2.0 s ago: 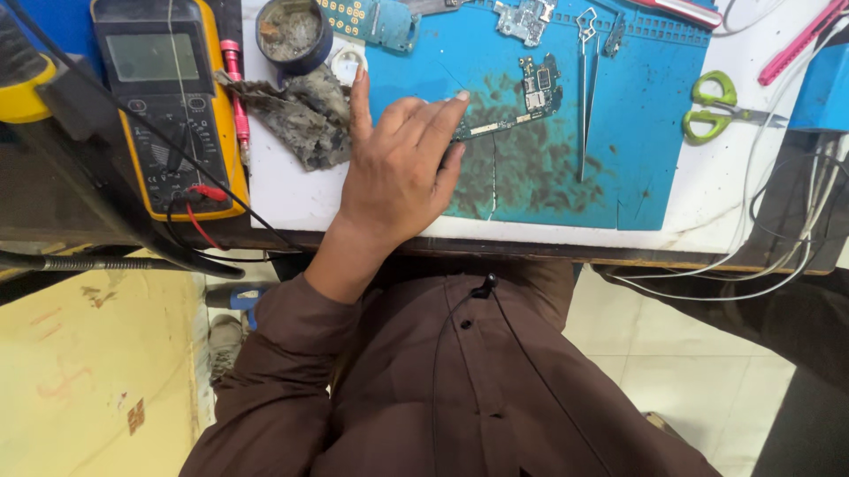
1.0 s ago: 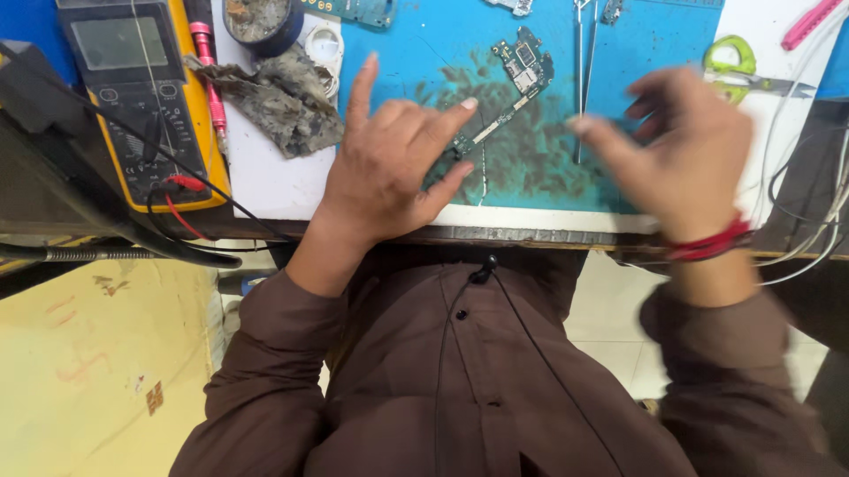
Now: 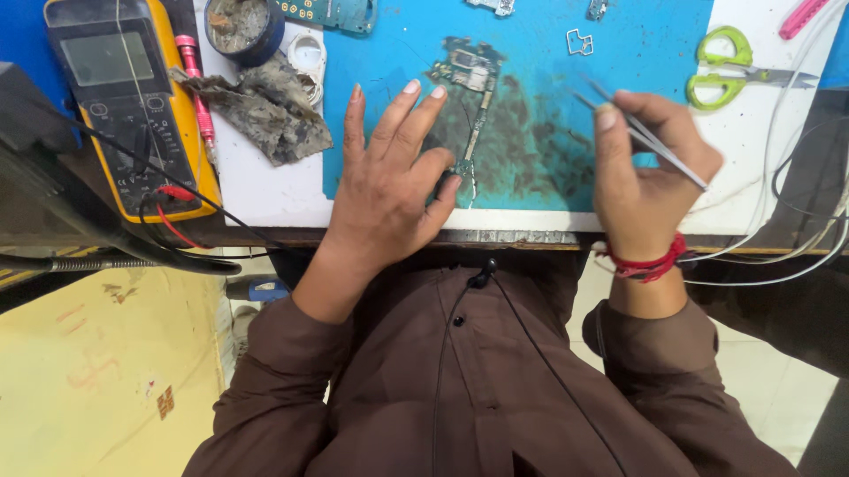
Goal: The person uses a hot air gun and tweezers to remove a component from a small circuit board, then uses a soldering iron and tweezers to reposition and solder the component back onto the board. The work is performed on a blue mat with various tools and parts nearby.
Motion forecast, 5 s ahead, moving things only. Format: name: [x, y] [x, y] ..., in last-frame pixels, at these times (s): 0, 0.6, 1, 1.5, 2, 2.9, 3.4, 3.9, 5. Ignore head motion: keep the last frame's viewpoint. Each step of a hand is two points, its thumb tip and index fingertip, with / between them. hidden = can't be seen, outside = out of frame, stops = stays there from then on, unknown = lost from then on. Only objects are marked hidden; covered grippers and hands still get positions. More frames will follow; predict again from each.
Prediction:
small green circuit board: [478, 93] [456, 76] [463, 69] [463, 74] [463, 77] [463, 77] [462, 75] [465, 75] [442, 100]
metal tweezers: [643, 134] [561, 147] [564, 154] [564, 158] [563, 159] [566, 167] [567, 165] [563, 163] [508, 135]
left hand: [455, 179]/[442, 168] [454, 151]/[439, 107] [464, 161]/[451, 127] [460, 163]/[452, 129] [461, 164]/[451, 131] [462, 162]/[452, 132] [462, 166]/[452, 136] [455, 171]/[446, 145] [486, 216]/[462, 164]
right hand: [603, 110]/[614, 101] [533, 133]/[543, 121] [537, 138]/[548, 134] [535, 143]/[546, 141] [535, 145]/[547, 144] [536, 151]/[546, 152] [535, 150]/[547, 150] [531, 149]/[542, 148] [479, 134]/[479, 108]

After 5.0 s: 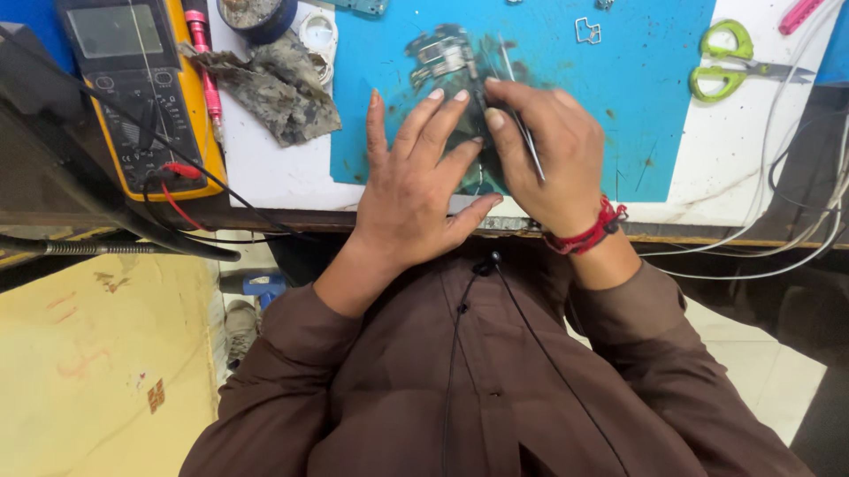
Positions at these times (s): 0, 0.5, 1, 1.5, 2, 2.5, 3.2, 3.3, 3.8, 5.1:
small green circuit board: [464, 73] [451, 47] [451, 47] [451, 47] [451, 47] [451, 47] [451, 47] [451, 47] [475, 37] [469, 45]
metal tweezers: [521, 117] [589, 145] [543, 115] [501, 84] [500, 130] [493, 132] [590, 123] [611, 129] [591, 121] [599, 138]
round tin of flux paste: [265, 4] [265, 4] [287, 15] [371, 67] [408, 71] [414, 74] [307, 44] stops
left hand: [496, 199]/[473, 147] [310, 44]/[213, 0] [338, 45]/outside [407, 105]/[330, 43] [430, 110]/[365, 43] [433, 114]/[371, 49] [351, 77]/[265, 15] [348, 75]/[268, 13] [473, 114]/[454, 84] [471, 118]/[449, 81]
right hand: [493, 115]/[494, 88] [565, 125]/[562, 109] [504, 127]/[516, 95] [482, 76]/[479, 49] [476, 128]/[485, 103] [468, 128]/[475, 104] [574, 115]/[578, 94] [591, 118]/[597, 98] [565, 114]/[572, 96] [574, 126]/[581, 116]

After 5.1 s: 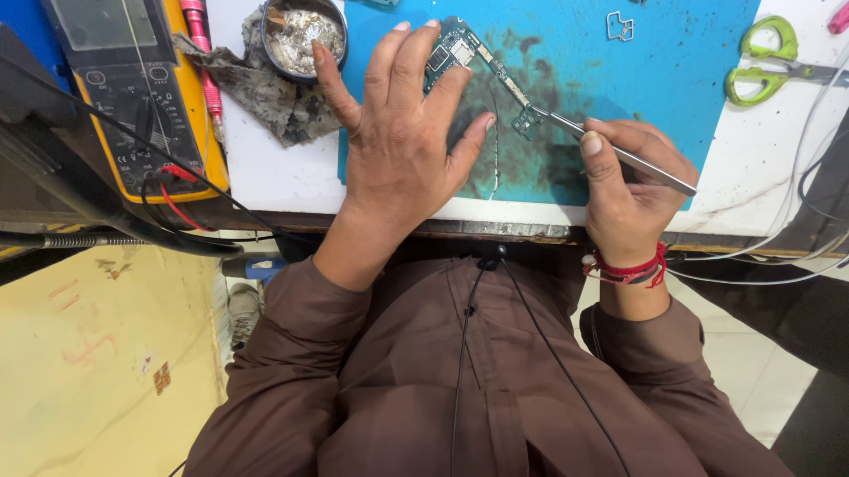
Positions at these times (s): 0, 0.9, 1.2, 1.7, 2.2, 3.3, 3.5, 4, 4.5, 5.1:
metal tweezers: [613, 150] [613, 151] [612, 151] [618, 146] [584, 153] [585, 152] [589, 157] [592, 162] [591, 160] [599, 148]
left hand: [479, 124]/[457, 85] [479, 126]/[457, 87] [480, 126]/[458, 87] [482, 123]/[457, 87] [477, 124]/[455, 85] [477, 123]/[456, 86] [477, 125]/[455, 86] [483, 122]/[456, 86] [481, 120]/[454, 84] [465, 102]/[464, 44]
right hand: [587, 136]/[594, 126] [586, 137]/[592, 129] [587, 137]/[595, 126] [595, 138]/[607, 120] [559, 150]/[565, 129] [560, 140]/[565, 120] [562, 146]/[569, 126] [571, 157]/[577, 138] [571, 155]/[578, 137] [585, 143]/[597, 121]

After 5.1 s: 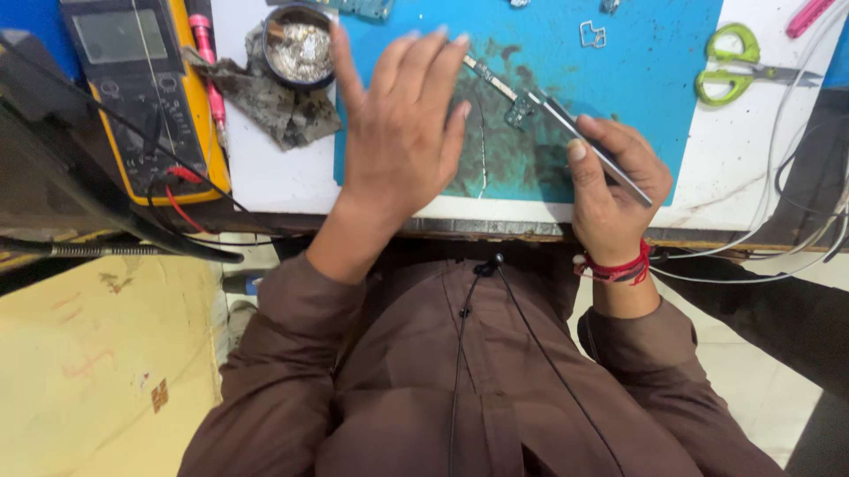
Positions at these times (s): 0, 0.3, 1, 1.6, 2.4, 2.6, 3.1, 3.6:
small green circuit board: [471, 64] [460, 77] [449, 103] [453, 101] [454, 96] [454, 97] [453, 92] [456, 89]
metal tweezers: [590, 147] [591, 143] [576, 141] [571, 146] [564, 136] [566, 130] [558, 132] [531, 140]
left hand: [459, 104]/[456, 49] [449, 95]/[450, 62] [453, 154]/[435, 117] [461, 149]/[437, 122] [455, 143]/[439, 112] [455, 143]/[437, 111] [467, 151]/[436, 81] [467, 150]/[439, 83]
right hand: [576, 142]/[587, 122] [575, 142]/[586, 127] [556, 132]/[563, 118] [556, 137]/[559, 126] [543, 131]/[549, 114] [545, 128]/[555, 107] [537, 128]/[545, 109] [512, 141]/[518, 120]

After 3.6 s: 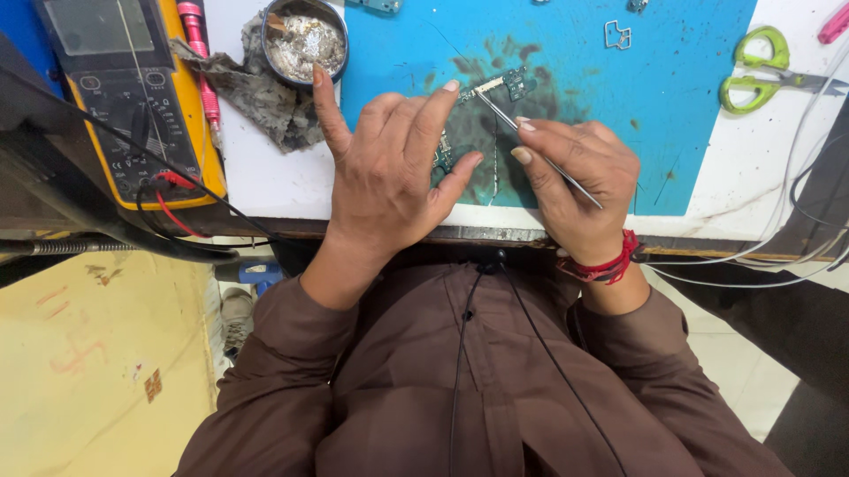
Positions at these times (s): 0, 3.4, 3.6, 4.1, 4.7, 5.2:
metal tweezers: [539, 150] [301, 228] [365, 137] [345, 80] outside [426, 86]
soldering iron with gray handle: hidden [763, 69] [731, 97] [646, 98] [626, 106] [586, 185]
left hand: [472, 158]/[446, 90] [372, 202]/[347, 181] [432, 132]/[420, 103] unknown
right hand: [518, 150]/[526, 130] outside [770, 134]/[772, 82] [609, 130]/[638, 77] [610, 126]/[639, 77] [555, 143]/[578, 135]

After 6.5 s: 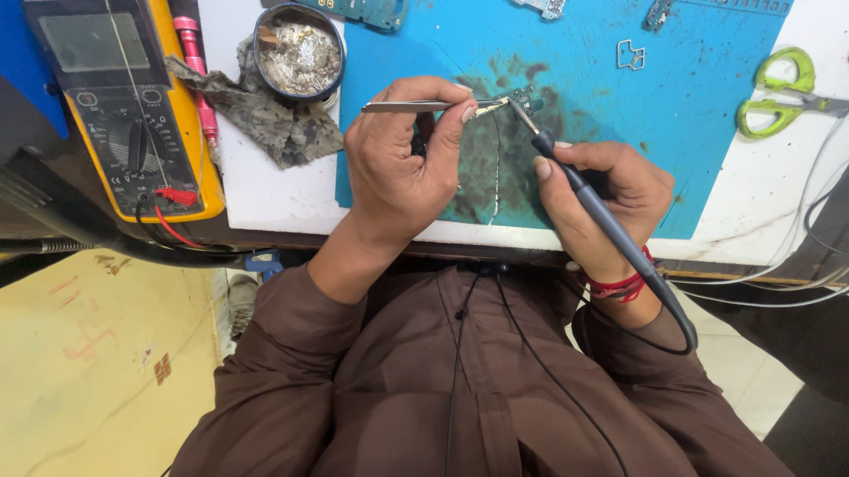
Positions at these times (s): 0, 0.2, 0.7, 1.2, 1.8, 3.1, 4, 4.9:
small green circuit board: [482, 113] [482, 113] [482, 113] [482, 113] [482, 113] [482, 113] [482, 113] [455, 138]
metal tweezers: [432, 106] [432, 106] [432, 104] [418, 101] [415, 98] [408, 97] [410, 99] [354, 176]
soldering iron with gray handle: [593, 207] [593, 207] [600, 208] [563, 220] [557, 219] [574, 210] [586, 209] [538, 188]
left hand: [468, 101]/[462, 98] [468, 101]/[462, 98] [469, 99]/[461, 100] [460, 97]/[452, 98] [457, 96]/[449, 97] [447, 91]/[438, 92] [447, 94]/[436, 96] [395, 157]/[381, 153]
right hand: [545, 159]/[561, 150] [546, 159]/[563, 150] [556, 158]/[575, 159] [519, 175]/[536, 168] [512, 177]/[530, 167] [532, 160]/[549, 155] [543, 156]/[560, 153] [513, 144]/[535, 127]

